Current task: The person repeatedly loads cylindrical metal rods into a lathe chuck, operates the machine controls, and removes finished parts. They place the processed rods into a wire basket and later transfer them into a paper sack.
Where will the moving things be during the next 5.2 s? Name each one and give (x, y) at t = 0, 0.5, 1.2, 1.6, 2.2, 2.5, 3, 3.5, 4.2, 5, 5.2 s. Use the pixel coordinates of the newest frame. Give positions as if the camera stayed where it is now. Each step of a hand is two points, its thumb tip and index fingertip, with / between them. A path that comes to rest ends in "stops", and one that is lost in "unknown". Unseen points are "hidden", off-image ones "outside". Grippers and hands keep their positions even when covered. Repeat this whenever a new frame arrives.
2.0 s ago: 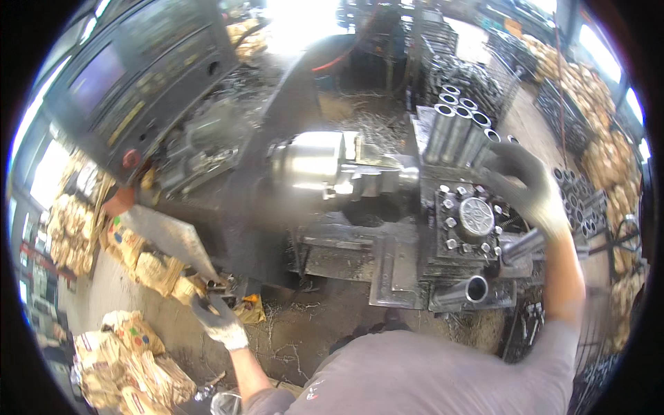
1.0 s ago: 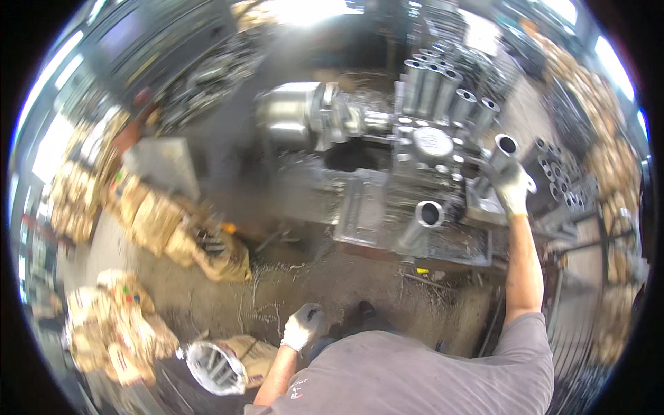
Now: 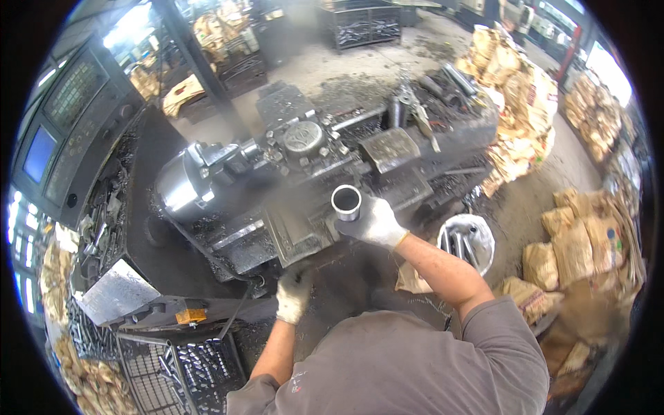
steel plug gauge: (408, 106) (408, 106) (405, 132) (300, 131) (276, 145) (275, 144) (275, 142) (275, 141) (277, 144) (402, 127) (400, 135)
left hand: (310, 269)/(309, 264) (259, 155)/(264, 164) (253, 161)/(244, 140) (252, 160)/(250, 136) (250, 170)/(246, 159) (251, 169)/(247, 158) (248, 168)/(246, 160) (248, 163)/(247, 151) (252, 166)/(246, 157) (240, 169)/(240, 154) (245, 162)/(243, 155)
right hand: (338, 224)/(346, 202) (388, 199)/(384, 182) (407, 122)/(407, 121) (321, 129)/(324, 127) (296, 147)/(296, 145) (296, 146)/(295, 145) (298, 147)/(293, 145) (296, 146)/(296, 144) (301, 147)/(300, 141) (407, 116)/(407, 116) (402, 123)/(402, 124)

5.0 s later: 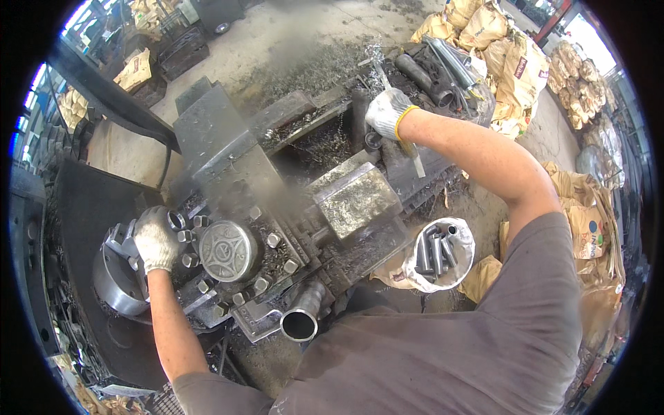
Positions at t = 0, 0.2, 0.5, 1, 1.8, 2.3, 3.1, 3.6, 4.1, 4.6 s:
steel plug gauge: (373, 137) (371, 148) hidden hidden (354, 168) stops
left hand: (172, 233)/(166, 212) (173, 225)/(168, 215) (191, 232)/(176, 198) unknown
right hand: (380, 120)/(380, 117) (374, 130)/(373, 128) (364, 128)/(355, 120) (215, 206)/(212, 173) (217, 208)/(224, 184) (218, 209)/(225, 186) (215, 210)/(225, 191) (226, 200)/(232, 184) (225, 195)/(231, 181) (223, 201)/(231, 185)

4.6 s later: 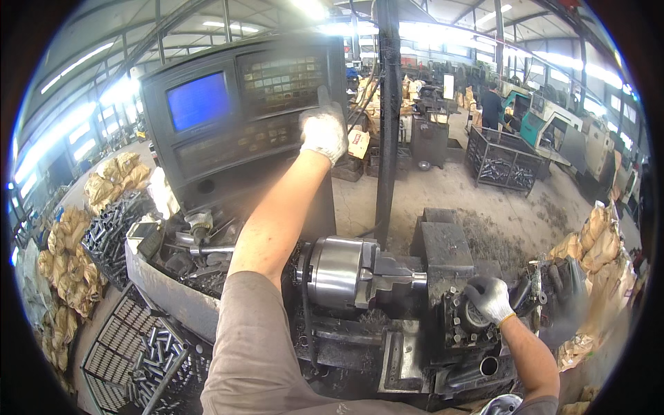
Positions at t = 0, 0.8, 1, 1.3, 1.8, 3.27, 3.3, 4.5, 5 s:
left hand: (333, 129)/(326, 113) (332, 123)/(321, 107) (319, 112)/(307, 102) (308, 118)/(301, 100) (333, 107)/(324, 90) (319, 135)/(307, 124) (314, 138)/(302, 127) (230, 376)/(229, 375) (352, 302)/(340, 272)
right hand: (467, 289)/(471, 285) (467, 289)/(470, 284) (467, 289)/(470, 284) (467, 289)/(471, 284) (467, 289)/(470, 284) (468, 288)/(471, 285) (468, 288)/(471, 285) (463, 287)/(465, 283) (453, 273)/(451, 254)

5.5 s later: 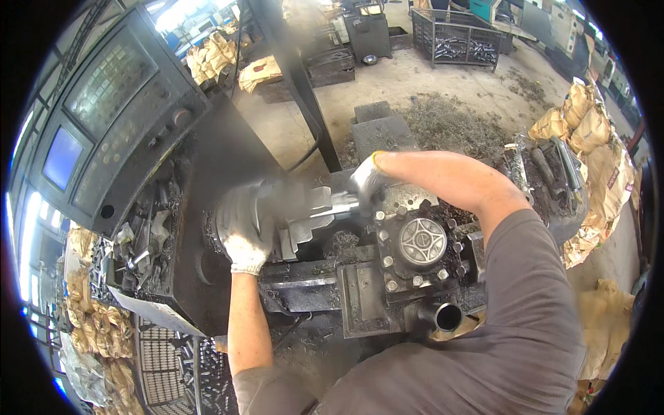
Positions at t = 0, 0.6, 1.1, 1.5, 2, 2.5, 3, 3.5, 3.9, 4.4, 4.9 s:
hollow steel tube: (438, 315) (438, 315) (438, 315) (438, 315) (438, 307) (315, 332) (314, 281) (354, 199) (341, 204) (340, 201) (346, 204)
hollow steel tube: (343, 201) (350, 190) (355, 320) (485, 358) hidden hidden hidden hidden hidden hidden hidden
split metal sleeve: hidden (377, 180) (374, 318) (318, 332) (358, 339) (306, 329) (353, 287) (365, 197) hidden hidden hidden
left hand: (266, 215)/(247, 184) (276, 217)/(253, 189) (355, 316)/(365, 305) (307, 311)/(327, 306) (340, 316)/(366, 315) (296, 300)/(319, 302) (325, 259)/(319, 248) (326, 282)/(325, 275) (267, 341)/(273, 334) (231, 356)/(238, 358) (216, 353)/(204, 355)
right hand: (362, 216)/(355, 210) (406, 199)/(404, 175) (376, 342)/(385, 328) (477, 380)/(480, 375) (423, 323)/(437, 294) (362, 310)/(370, 300) (341, 319)/(335, 258) (383, 215)/(378, 193) (362, 222)/(368, 203) (354, 219)/(358, 211) (375, 199)/(375, 179)

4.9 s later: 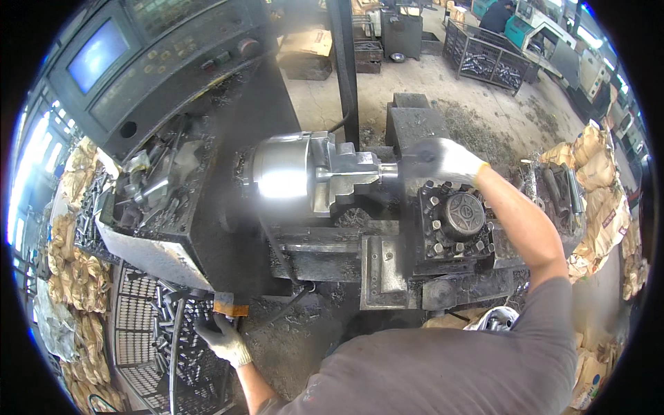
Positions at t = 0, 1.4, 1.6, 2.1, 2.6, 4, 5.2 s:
paper sack of steel tubes: (488, 321) (488, 321) (488, 321) (483, 335) (489, 324) (508, 334) (505, 305)
metal ring stand: hidden hidden hidden hidden (507, 315) outside hidden
left hand: (214, 312)/(199, 312) (451, 331)/(445, 325) (452, 303)/(446, 306) (459, 308)/(457, 306) (480, 305)/(475, 303) (480, 388)/(485, 383) (455, 281)/(449, 280)
right hand: (419, 172)/(419, 155) (472, 363)/(467, 364) (471, 360)/(466, 357) (471, 363)/(468, 361) (479, 355)/(477, 356) outside (503, 313)/(511, 313)

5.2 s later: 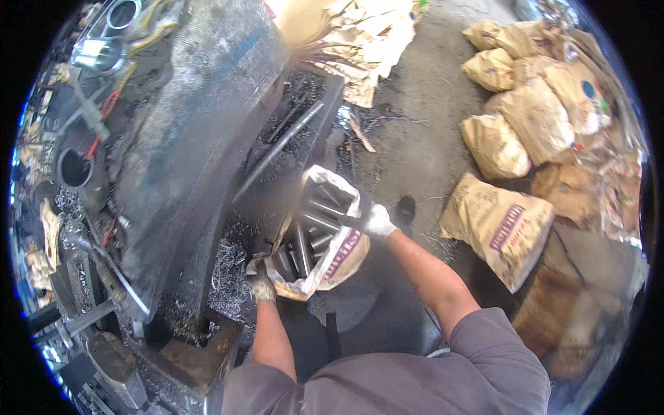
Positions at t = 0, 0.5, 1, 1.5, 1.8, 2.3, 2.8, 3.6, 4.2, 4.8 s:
paper sack of steel tubes: (316, 234) (328, 216) (353, 241) (417, 220) (527, 140) (552, 39) outside outside hidden outside
left hand: (258, 258)/(258, 258) (286, 260)/(283, 253) (295, 285)/(302, 280) (323, 271)/(338, 265) (421, 207)/(406, 208) (479, 59)/(469, 59) outside outside outside outside
right hand: (342, 218)/(359, 186) (329, 214)/(328, 202) (373, 230)/(371, 236) (419, 233)/(420, 237) (493, 181)/(489, 184) (567, 86)/(564, 97) (545, 27)/(544, 31) outside unknown

